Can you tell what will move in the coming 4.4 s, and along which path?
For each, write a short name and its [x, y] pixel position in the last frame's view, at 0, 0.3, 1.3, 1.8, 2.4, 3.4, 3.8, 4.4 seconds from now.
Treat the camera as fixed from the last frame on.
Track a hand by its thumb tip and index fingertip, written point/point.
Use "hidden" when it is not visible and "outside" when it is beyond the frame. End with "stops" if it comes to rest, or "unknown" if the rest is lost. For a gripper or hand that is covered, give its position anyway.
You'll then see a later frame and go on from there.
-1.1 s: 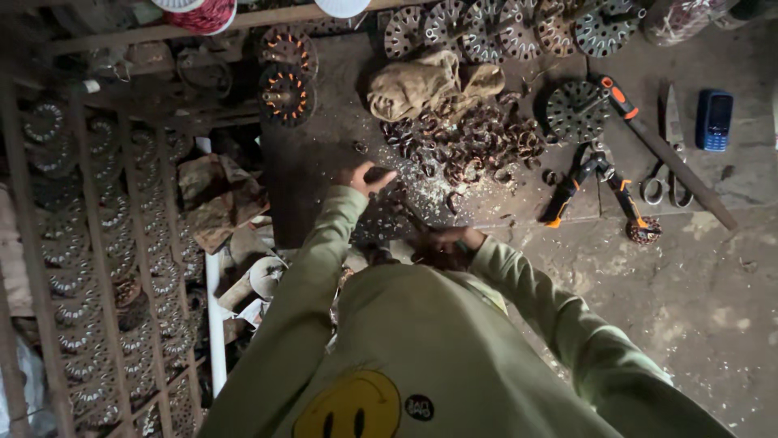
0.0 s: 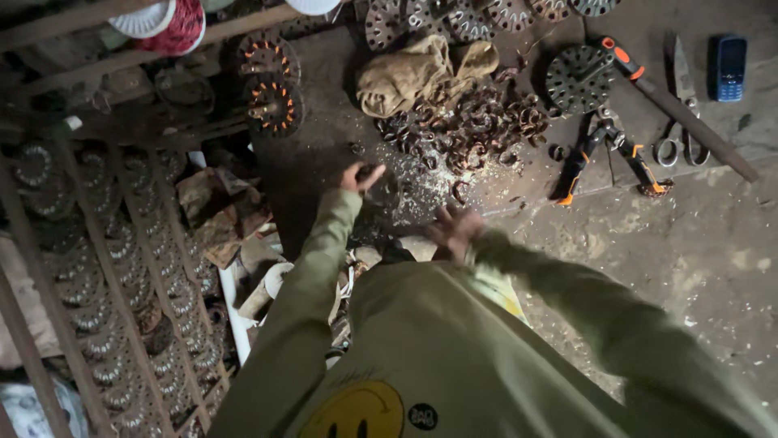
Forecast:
dark metal knife: [422, 227] [414, 188] [437, 195] [437, 196] [429, 214] [425, 229] [417, 216] [433, 235]
left hand: [387, 158]/[376, 153] [389, 156]/[380, 145] [386, 167]/[365, 152] [385, 166]/[365, 152] [382, 158]/[364, 151] [380, 168]/[367, 161] [382, 162]/[362, 154] [372, 171]/[358, 165]
right hand: [426, 223]/[425, 217] [425, 199]/[430, 194] [450, 210]/[449, 202] [455, 209]/[451, 199] [450, 217]/[444, 208] [436, 236]/[432, 251] [434, 245]/[433, 233] [442, 248]/[441, 236]

